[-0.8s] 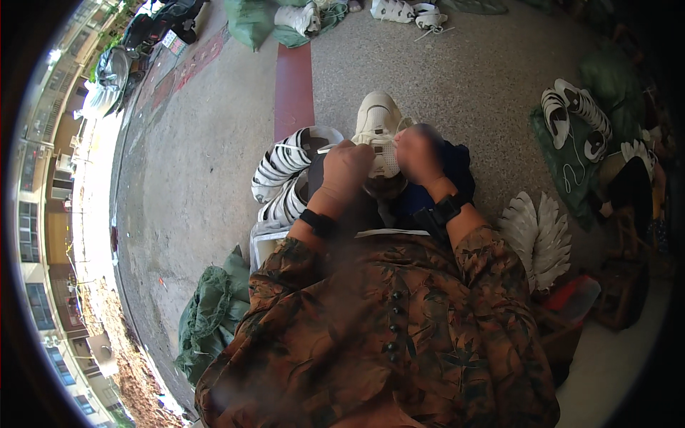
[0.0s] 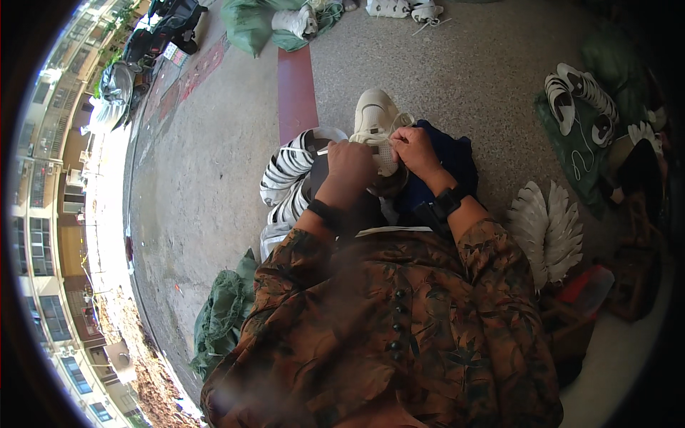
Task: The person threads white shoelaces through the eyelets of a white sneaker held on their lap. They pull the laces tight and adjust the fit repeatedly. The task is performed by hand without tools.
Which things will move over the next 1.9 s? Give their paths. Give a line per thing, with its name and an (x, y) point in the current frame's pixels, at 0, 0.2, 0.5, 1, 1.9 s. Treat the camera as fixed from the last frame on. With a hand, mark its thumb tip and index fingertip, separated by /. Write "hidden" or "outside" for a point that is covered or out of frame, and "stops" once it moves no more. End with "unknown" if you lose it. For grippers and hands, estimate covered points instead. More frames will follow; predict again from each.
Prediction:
left hand: (368, 159)/(362, 162) (367, 156)/(363, 159) (371, 149)/(369, 151) (370, 154)/(372, 152) (377, 124)/(378, 125)

